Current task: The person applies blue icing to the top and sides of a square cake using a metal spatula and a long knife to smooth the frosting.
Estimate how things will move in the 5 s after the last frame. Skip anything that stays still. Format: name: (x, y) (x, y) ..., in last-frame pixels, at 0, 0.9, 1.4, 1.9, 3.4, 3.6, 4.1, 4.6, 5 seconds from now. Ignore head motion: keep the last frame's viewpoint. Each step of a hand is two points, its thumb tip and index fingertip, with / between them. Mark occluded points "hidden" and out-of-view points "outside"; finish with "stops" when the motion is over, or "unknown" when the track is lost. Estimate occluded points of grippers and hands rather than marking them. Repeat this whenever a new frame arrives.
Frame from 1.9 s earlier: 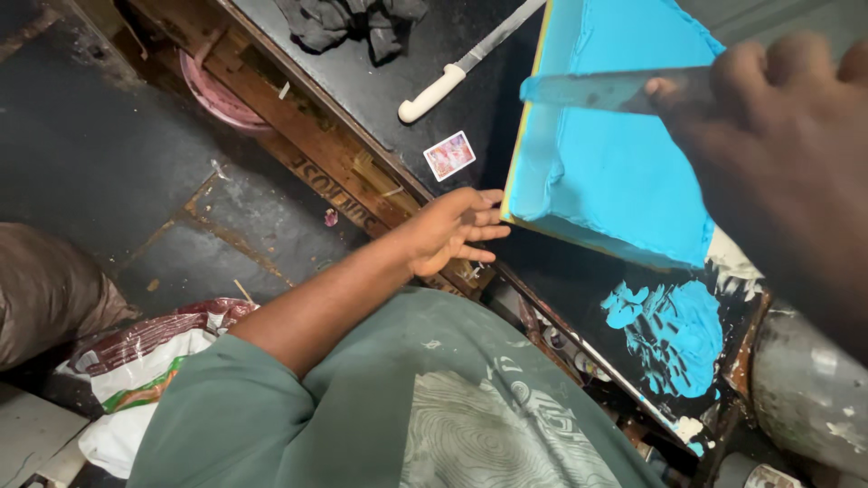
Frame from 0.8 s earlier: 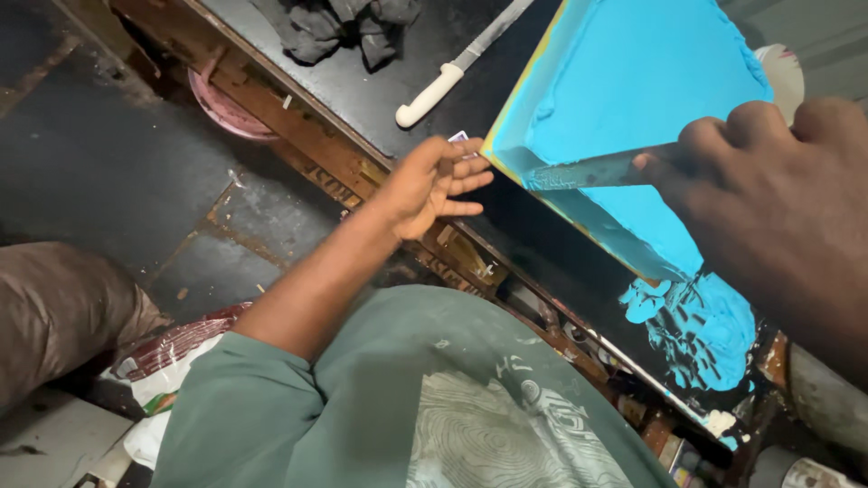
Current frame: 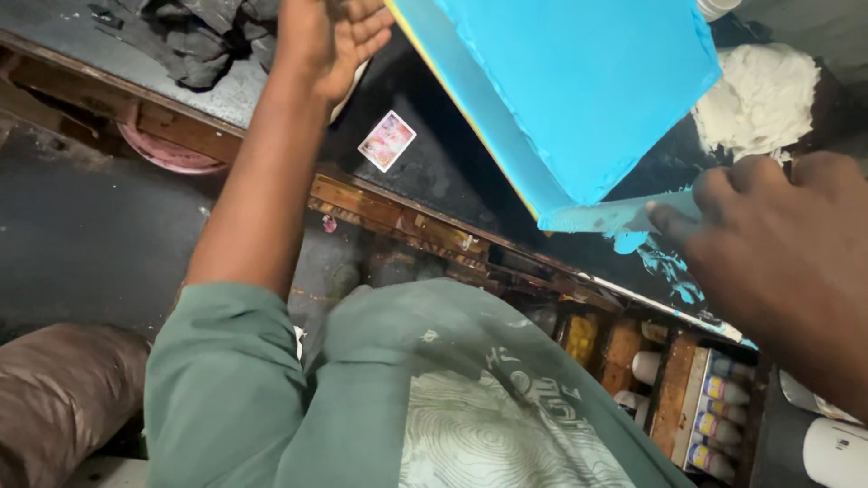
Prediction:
square blue-iced cake on yellow board: (570, 75) (586, 40) (584, 29) (579, 36) (604, 91) (589, 89) (608, 72) (606, 39) (611, 30)
metal icing spatula with purple handle: (651, 214) (581, 115) (581, 82) (565, 91) (591, 277) (571, 260) (648, 320) (643, 329) (534, 252)
left hand: outside (459, 163)/(491, 144) (432, 132)/(464, 125) (414, 120)/(449, 111) (436, 155)/(448, 129) (437, 174)/(453, 156) (461, 183)/(473, 166) (459, 173)/(473, 163) (472, 177)/(488, 176)
right hand: (711, 258)/(667, 207) (655, 153)/(600, 100) (676, 108)/(602, 63) (643, 116)/(581, 68) (573, 296)/(592, 298) (563, 300)/(564, 282) (619, 352)/(619, 343) (611, 341)/(627, 340) (523, 285)/(540, 267)

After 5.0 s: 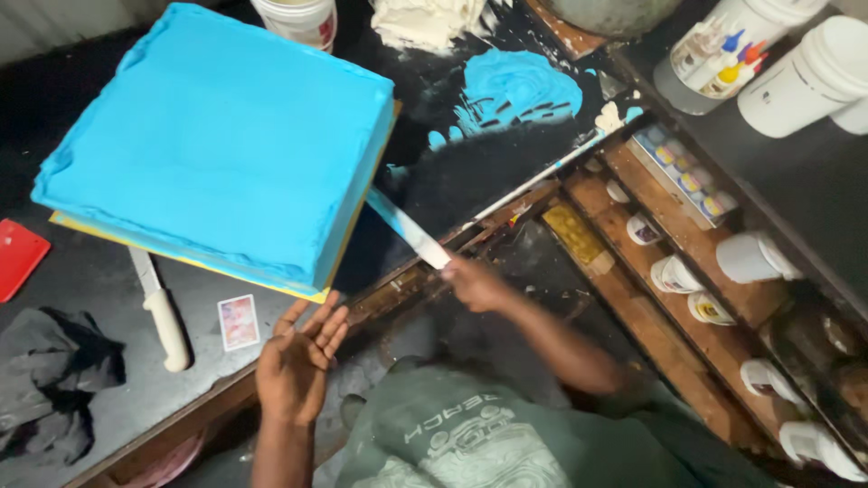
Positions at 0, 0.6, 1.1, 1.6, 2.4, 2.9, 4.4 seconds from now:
square blue-iced cake on yellow board: (224, 146) (215, 144) (221, 139) (225, 147) (213, 154) (217, 148) (236, 172)
metal icing spatula with purple handle: (427, 248) (538, 161) (428, 219) (519, 177) (425, 233) (501, 172) (499, 190)
left hand: (289, 329)/(308, 296) (290, 327)/(302, 298) (305, 324)/(317, 296) (310, 329)/(320, 297) (311, 332)/(315, 297) (343, 323)/(339, 286) (349, 360)/(304, 321)
right hand: (450, 274)/(443, 250) (543, 195)/(545, 177) (454, 253)/(454, 226) (535, 216)/(531, 192) (449, 257)/(439, 230) (510, 202)/(509, 184) (521, 233)/(516, 216)

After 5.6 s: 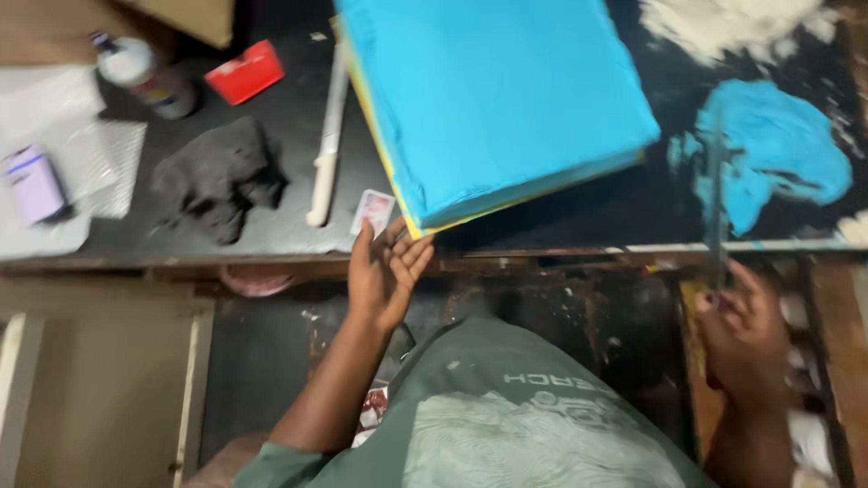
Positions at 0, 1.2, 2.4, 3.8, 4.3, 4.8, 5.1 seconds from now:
square blue-iced cake on yellow board: (491, 88) (518, 69) (514, 66) (508, 86) (508, 84) stops
metal icing spatula with purple handle: (716, 230) (702, 161) (710, 211) (684, 180) (664, 189) (615, 208) (688, 210)
left hand: (365, 222)/(410, 213) (487, 257)/(500, 231) (472, 261)/(486, 234) (353, 208)/(356, 184) (367, 229)/(379, 206) (382, 243)/(394, 222) (380, 246)/(394, 222)
right hand: (700, 305)/(725, 269) (689, 238)/(708, 183) (686, 261)/(702, 255) (708, 265)/(707, 209) (694, 281)/(687, 221) (673, 283)/(667, 232) (676, 258)/(685, 249)

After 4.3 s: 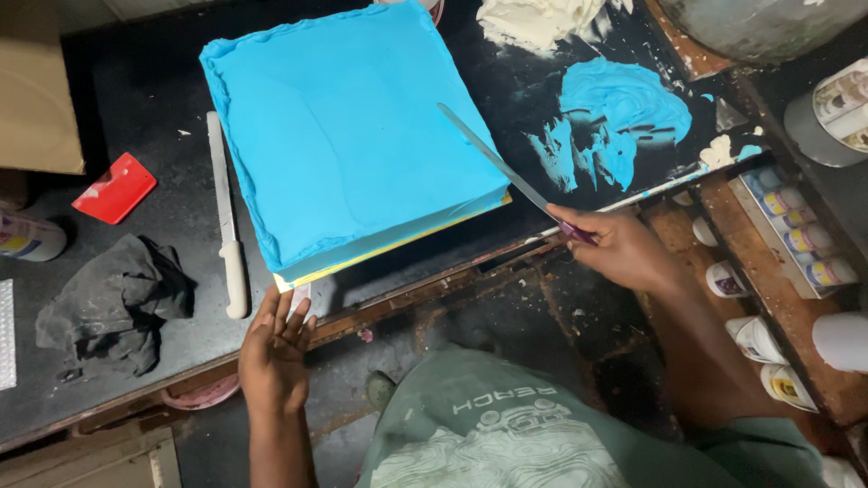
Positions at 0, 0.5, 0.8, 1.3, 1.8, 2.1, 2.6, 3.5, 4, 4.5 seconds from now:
metal icing spatula with purple handle: (522, 183) (491, 212) (566, 185) (561, 172) (534, 184) (522, 186) (515, 231) (549, 138) (539, 144) (464, 207)
left hand: (266, 318)/(277, 287) (287, 326)/(299, 297) (285, 330)/(298, 297) (270, 321)/(284, 291) (272, 324)/(285, 295) (278, 325)/(290, 298) (279, 329)/(293, 298) (372, 299)/(372, 258) (375, 304)/(375, 260) (381, 301)/(384, 259)
right hand: (576, 253)/(551, 204) (562, 261)/(541, 218) (572, 229)/(577, 218) (577, 242)/(580, 205) (571, 256)/(560, 208) (568, 262)/(551, 213) (551, 270)/(534, 231) (576, 215)/(577, 172) (567, 207)/(559, 162) (528, 254)/(503, 214)

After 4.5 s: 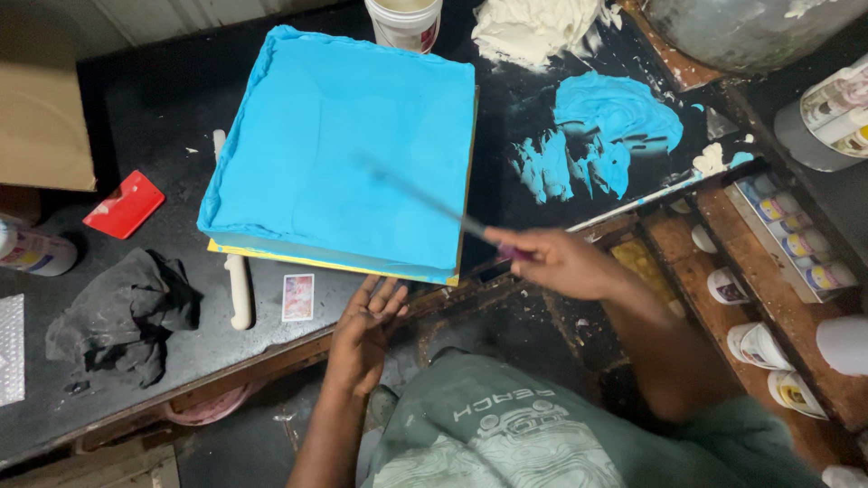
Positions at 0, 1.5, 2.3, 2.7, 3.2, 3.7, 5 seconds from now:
square blue-iced cake on yellow board: (347, 152) (334, 173) (330, 170) (330, 163) (337, 166) (338, 158) (347, 166)
metal icing spatula with purple handle: (458, 220) (506, 192) (515, 160) (513, 222) (671, 225) (501, 249) (514, 273)
left hand: (377, 313)/(380, 272) (252, 360)/(254, 316) (290, 369)/(303, 326) (286, 362)/(299, 323) (270, 355)/(281, 318) (256, 342)/(267, 308) (247, 337)/(243, 297)
right hand: (521, 265)/(497, 226) (550, 254)/(532, 207) (550, 260)/(538, 222) (522, 256)/(523, 246) (655, 257)/(657, 251) (509, 280)/(516, 259) (542, 288)/(531, 269)

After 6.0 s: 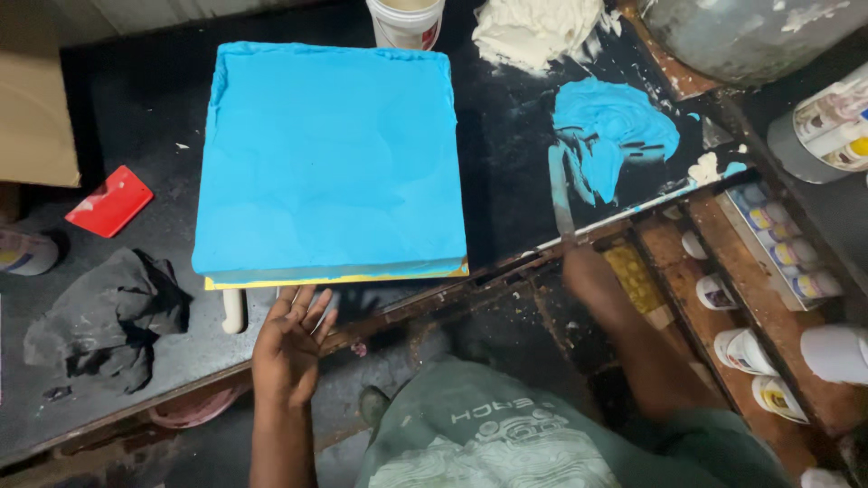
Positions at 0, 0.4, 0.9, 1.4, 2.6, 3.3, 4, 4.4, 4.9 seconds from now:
square blue-iced cake on yellow board: (332, 160) (324, 159) (327, 158) (330, 158) (317, 168) (322, 164) stops
metal icing spatula with purple handle: (564, 220) (529, 151) (508, 152) (457, 204) (521, 178) (504, 187) (486, 192) (560, 153) (518, 203)
left hand: (293, 316)/(298, 274) (310, 312)/(315, 276) (320, 316)/(327, 278) (320, 315)/(328, 276) (283, 364)/(288, 316) (272, 358)/(281, 313) (292, 363)/(304, 319) (282, 371)/(297, 328) (230, 353)/(244, 316)
right hand: (575, 231)/(578, 232) (554, 220)/(552, 176) (542, 215)/(530, 168) (516, 254)/(490, 217) (564, 248)/(553, 203) (560, 249)/(535, 205) (542, 257)/(519, 216) (565, 235)/(567, 206) (538, 248)/(531, 215)

